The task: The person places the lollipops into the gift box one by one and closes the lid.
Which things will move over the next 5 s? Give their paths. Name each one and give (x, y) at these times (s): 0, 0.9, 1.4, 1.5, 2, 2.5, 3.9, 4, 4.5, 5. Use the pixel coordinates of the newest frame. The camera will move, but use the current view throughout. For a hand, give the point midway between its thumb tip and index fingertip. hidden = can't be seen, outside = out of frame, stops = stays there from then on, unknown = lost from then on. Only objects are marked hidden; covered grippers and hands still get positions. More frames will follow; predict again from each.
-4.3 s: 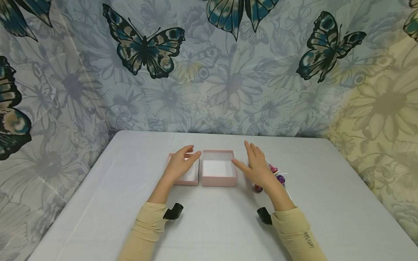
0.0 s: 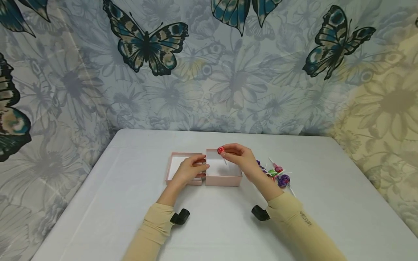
red lollipop: (221, 151) (210, 161) stops
right hand: (227, 151) (214, 162) (213, 159) (214, 159) (216, 160) (221, 158) (271, 179) (272, 181) (269, 187) (268, 189)

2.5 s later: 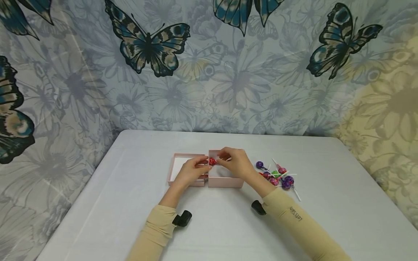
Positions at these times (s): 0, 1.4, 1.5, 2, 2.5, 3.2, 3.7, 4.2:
purple and red lollipop: (266, 189) (266, 189) (266, 189) (265, 189) (265, 189) (255, 174) (243, 158) (225, 154)
right hand: (223, 159) (275, 181) (275, 183) (272, 188) (272, 191) (261, 177) (250, 159) (231, 154)

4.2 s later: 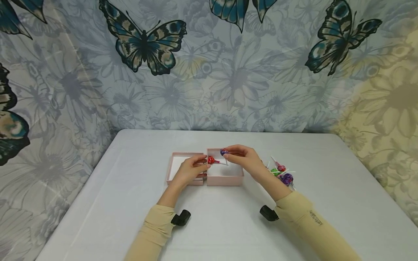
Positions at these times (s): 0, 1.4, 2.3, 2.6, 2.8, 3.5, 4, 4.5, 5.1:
purple and red lollipop: (223, 152) (211, 164) stops
right hand: (230, 153) (216, 166) (220, 161) (226, 156) (230, 153) (263, 159) (272, 168) (267, 179) (267, 180)

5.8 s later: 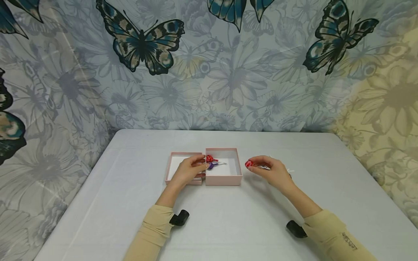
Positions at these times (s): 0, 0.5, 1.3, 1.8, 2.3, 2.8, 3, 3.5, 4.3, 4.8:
red lollipop: (249, 165) (234, 152) (212, 168) (210, 170) stops
right hand: (255, 165) (240, 152) (217, 169) (215, 172) (215, 171) (215, 171) (216, 172) (217, 171) (226, 157) (249, 153)

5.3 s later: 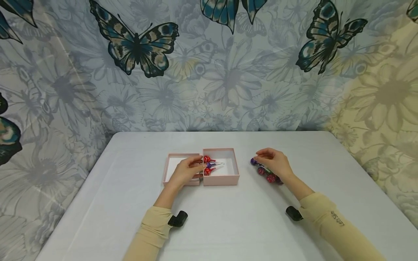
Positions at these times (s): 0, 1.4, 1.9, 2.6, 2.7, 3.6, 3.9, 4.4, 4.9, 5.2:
purple lollipop: (253, 162) (251, 157) (248, 149) (228, 147) (223, 150) (211, 171) (210, 173) (210, 173) hidden hidden
right hand: (262, 156) (257, 158) (254, 149) (234, 147) (229, 150) (217, 172) stops

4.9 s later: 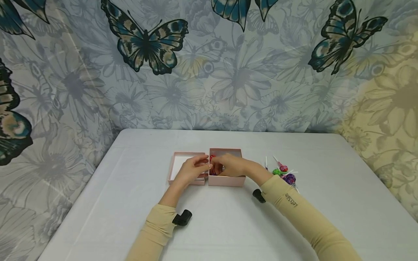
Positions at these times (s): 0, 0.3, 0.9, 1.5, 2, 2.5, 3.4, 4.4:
pink lollipop: (277, 181) (277, 181) (277, 181) (277, 181) (277, 181) (277, 181) (278, 182) (268, 174)
right hand: (220, 174) (221, 174) (228, 163) (245, 156) (266, 160) (280, 168) (284, 184) (276, 175)

